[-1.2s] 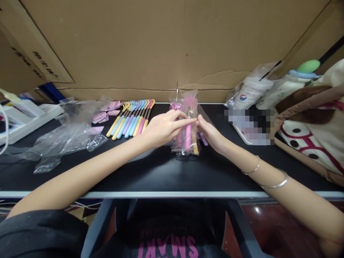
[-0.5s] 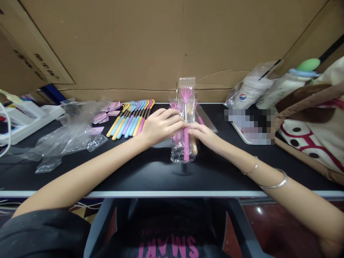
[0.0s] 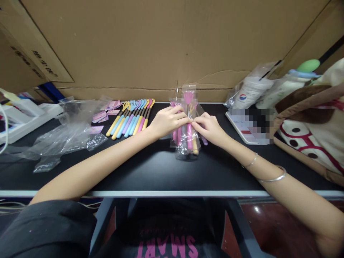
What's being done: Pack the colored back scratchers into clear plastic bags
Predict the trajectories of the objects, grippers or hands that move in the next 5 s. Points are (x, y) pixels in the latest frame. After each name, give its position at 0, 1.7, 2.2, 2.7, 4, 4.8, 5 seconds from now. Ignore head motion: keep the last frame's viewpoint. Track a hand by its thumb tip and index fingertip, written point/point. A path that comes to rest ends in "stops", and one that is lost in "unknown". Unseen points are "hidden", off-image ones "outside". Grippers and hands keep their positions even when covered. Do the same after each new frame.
left hand: (187, 120)/(187, 121) (166, 126)/(172, 121) stops
right hand: (191, 123)/(195, 131) (206, 121)/(205, 122) unknown

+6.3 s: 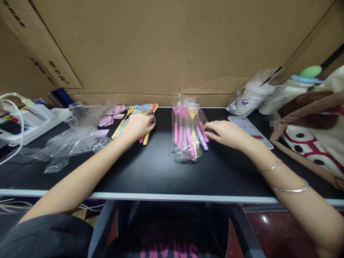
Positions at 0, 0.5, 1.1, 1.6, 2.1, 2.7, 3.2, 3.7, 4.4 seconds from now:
yellow back scratcher: (150, 125) (153, 125) (155, 124) (158, 123) (161, 123) (169, 130) stops
clear plastic bag: hidden hidden hidden hidden hidden hidden hidden (84, 140) (101, 86)
left hand: (153, 123)/(152, 123) (156, 124)/(155, 123) (157, 125)/(157, 118) (154, 122)/(158, 118) (158, 124)/(162, 119) (164, 129)/(169, 126) (114, 141)/(121, 132) (94, 140)/(97, 139) (93, 70)/(92, 63)
right hand: (206, 132)/(204, 134) (205, 133)/(203, 135) (205, 133)/(200, 129) (206, 131)/(200, 128) (205, 133)/(200, 130) stops

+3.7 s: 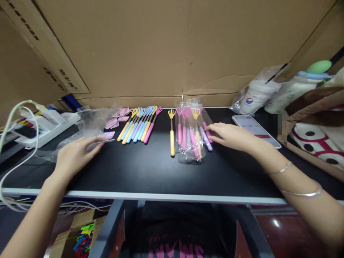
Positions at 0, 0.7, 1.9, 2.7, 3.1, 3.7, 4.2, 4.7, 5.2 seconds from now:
clear plastic bag: (92, 142) (108, 91) (168, 132) (174, 133) (173, 133) (175, 135) (178, 144) (171, 140) (162, 132)
left hand: (102, 142)/(104, 142) (101, 77)/(99, 70) (187, 144)/(189, 142) (182, 146)/(188, 141) (183, 144)/(187, 141) (186, 160)/(190, 138) (188, 158)/(187, 137) (186, 149)/(183, 136) (177, 133)/(174, 128)
right hand: (208, 136)/(206, 131) (209, 136)/(205, 131) (190, 148)/(191, 144) (194, 143)/(193, 147) (191, 146)/(187, 146) (198, 141)/(195, 148) (203, 134)/(204, 142) (199, 133)/(197, 133) (201, 133)/(198, 131)

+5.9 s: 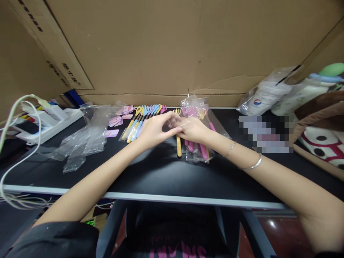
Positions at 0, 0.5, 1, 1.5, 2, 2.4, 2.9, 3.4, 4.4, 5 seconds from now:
yellow back scratcher: (178, 133) (177, 131) (212, 122) (233, 124) (231, 134) (227, 138) (221, 139) (222, 139) (210, 141) (217, 134)
clear plastic bag: (164, 128) (162, 129) (163, 131) (161, 133) (160, 136) (159, 136) (158, 139) (153, 140) (161, 140) (168, 135)
left hand: (181, 129)/(178, 122) (182, 131)/(181, 123) (183, 136)/(182, 126) (184, 140)/(183, 128) (182, 140)/(181, 128) (182, 142)/(182, 130) (183, 145)/(184, 132) (181, 143)/(180, 130) (188, 148)/(187, 137) (180, 143)/(183, 126)
right hand: (174, 130)/(169, 126) (169, 123)/(171, 128) (211, 123)/(211, 118) (231, 126)/(229, 128) (230, 137)/(232, 137) (226, 141)/(227, 141) (219, 143)/(220, 140) (222, 141)/(222, 140) (206, 143)/(207, 141) (218, 136)/(217, 134)

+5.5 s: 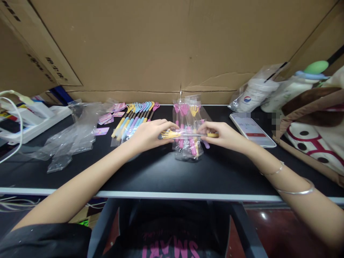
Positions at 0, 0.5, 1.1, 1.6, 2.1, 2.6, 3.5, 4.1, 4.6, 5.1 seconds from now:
yellow back scratcher: (198, 135) (197, 136) (192, 136) (188, 137) (199, 129) (192, 134) (189, 137) (190, 134) (189, 136) (189, 130)
clear plastic bag: (163, 137) (163, 137) (166, 137) (166, 139) (173, 131) (176, 136) (183, 140) (184, 137) (183, 139) (183, 132)
left hand: (174, 139)/(176, 129) (173, 137)/(177, 132) (173, 139)/(178, 133) (178, 143)/(182, 134) (166, 135)/(170, 121) (169, 139)/(174, 131) (177, 148)/(179, 134) (171, 135)/(171, 131) (172, 138)/(170, 135) (173, 133)/(165, 135)
right hand: (200, 138)/(199, 136) (198, 141)/(196, 136) (203, 140)/(203, 141) (198, 141)/(196, 139) (212, 132)/(210, 130) (206, 138)/(205, 136) (198, 141)/(200, 135) (202, 139)/(204, 133) (199, 140)/(199, 136) (215, 117)/(213, 118)

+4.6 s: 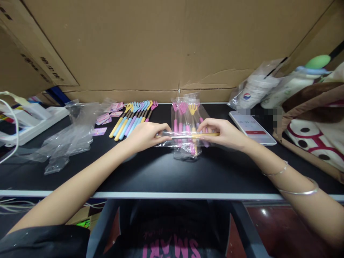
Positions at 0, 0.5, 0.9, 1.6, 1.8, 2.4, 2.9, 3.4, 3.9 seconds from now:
yellow back scratcher: (188, 135) (187, 129) (188, 129) (186, 121) (186, 121) (189, 117) (186, 128) (180, 132) (177, 137)
clear plastic bag: (182, 138) (181, 131) (182, 132) (182, 126) (182, 124) (187, 118) (185, 130) (180, 133) (178, 137)
left hand: (171, 137)/(168, 134) (171, 132)/(163, 135) (171, 134)/(166, 135) (172, 129)/(168, 133) (173, 128)/(168, 134) (171, 123)/(169, 121) (181, 117)/(179, 116) (176, 119)/(177, 117) (172, 143)/(179, 139)
right hand: (197, 138)/(198, 134) (213, 115)/(211, 116) (221, 103)/(207, 115) (234, 95)/(210, 104) (234, 95)/(208, 104) (226, 108)/(212, 107) (195, 151)/(183, 144) (185, 155)/(176, 151) (186, 154)/(180, 151)

